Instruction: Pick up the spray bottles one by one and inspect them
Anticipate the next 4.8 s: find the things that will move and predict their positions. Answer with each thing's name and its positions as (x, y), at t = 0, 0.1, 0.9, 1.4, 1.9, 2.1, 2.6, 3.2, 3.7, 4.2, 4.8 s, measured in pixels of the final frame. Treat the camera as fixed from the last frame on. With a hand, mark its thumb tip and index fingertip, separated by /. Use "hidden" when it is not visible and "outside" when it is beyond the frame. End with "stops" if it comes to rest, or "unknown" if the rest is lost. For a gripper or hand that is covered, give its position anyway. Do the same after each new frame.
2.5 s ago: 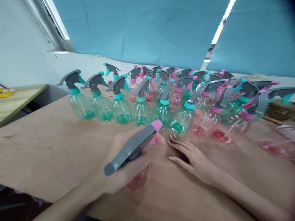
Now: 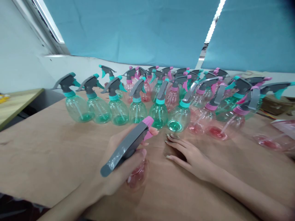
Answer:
pink spray bottle with grey head: (134, 158) (134, 158) (135, 158) (136, 158) (145, 163) (146, 162) (149, 160) (152, 160) (191, 170) (285, 177) (263, 122)
right hand: (170, 157)/(165, 143) (170, 157)/(166, 143) (170, 157)/(165, 143) (170, 157)/(165, 142) (170, 156)/(166, 143) (169, 156)/(166, 142) (168, 157)/(166, 142) (174, 174)/(168, 145) (192, 208)/(185, 163) unknown

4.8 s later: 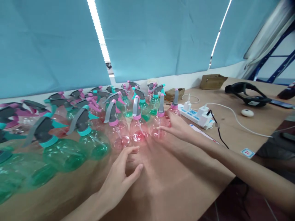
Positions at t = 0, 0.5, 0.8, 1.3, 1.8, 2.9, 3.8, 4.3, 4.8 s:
pink spray bottle with grey head: (174, 111) (174, 111) (174, 111) (174, 112) (182, 129) hidden hidden hidden hidden
left hand: (140, 163)/(139, 151) (138, 159)/(137, 149) (139, 157)/(139, 149) (148, 154)/(148, 149) (144, 162)/(145, 158) outside outside outside outside
right hand: (158, 127)/(160, 115) (157, 125)/(157, 112) (174, 117)/(174, 115) (169, 105)/(171, 105) (177, 121)/(180, 117) unknown

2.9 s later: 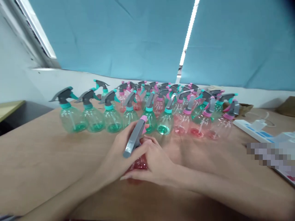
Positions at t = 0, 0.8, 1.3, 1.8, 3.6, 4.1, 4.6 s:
pink spray bottle with grey head: (138, 153) (127, 149) (125, 151) (125, 150) hidden hidden (124, 152)
left hand: (147, 140)/(149, 126) (133, 136)/(142, 127) (130, 139)/(135, 137) (133, 135)/(139, 126) unknown
right hand: (122, 178)/(128, 161) (154, 163)/(150, 145) (155, 158)/(150, 145) stops

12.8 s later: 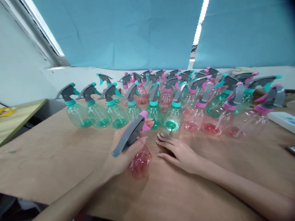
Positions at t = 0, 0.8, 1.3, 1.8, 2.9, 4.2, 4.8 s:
pink spray bottle with grey head: hidden (135, 153) (137, 156) (188, 180) outside outside hidden
right hand: (159, 156)/(155, 142) (160, 157)/(154, 143) (154, 176)/(152, 139) (161, 197)/(168, 166) (293, 136)/(293, 120) (216, 164)/(209, 137) (90, 152)/(88, 133)

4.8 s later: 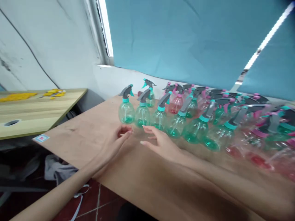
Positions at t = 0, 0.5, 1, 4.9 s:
green spray bottle with grey head: (126, 109) (122, 110) hidden (190, 162)
left hand: (133, 133)/(133, 133) (120, 106)/(117, 101) unknown
right hand: (145, 145)/(142, 128) (120, 126)/(125, 111) (122, 131)/(129, 116) (199, 174)/(192, 154)

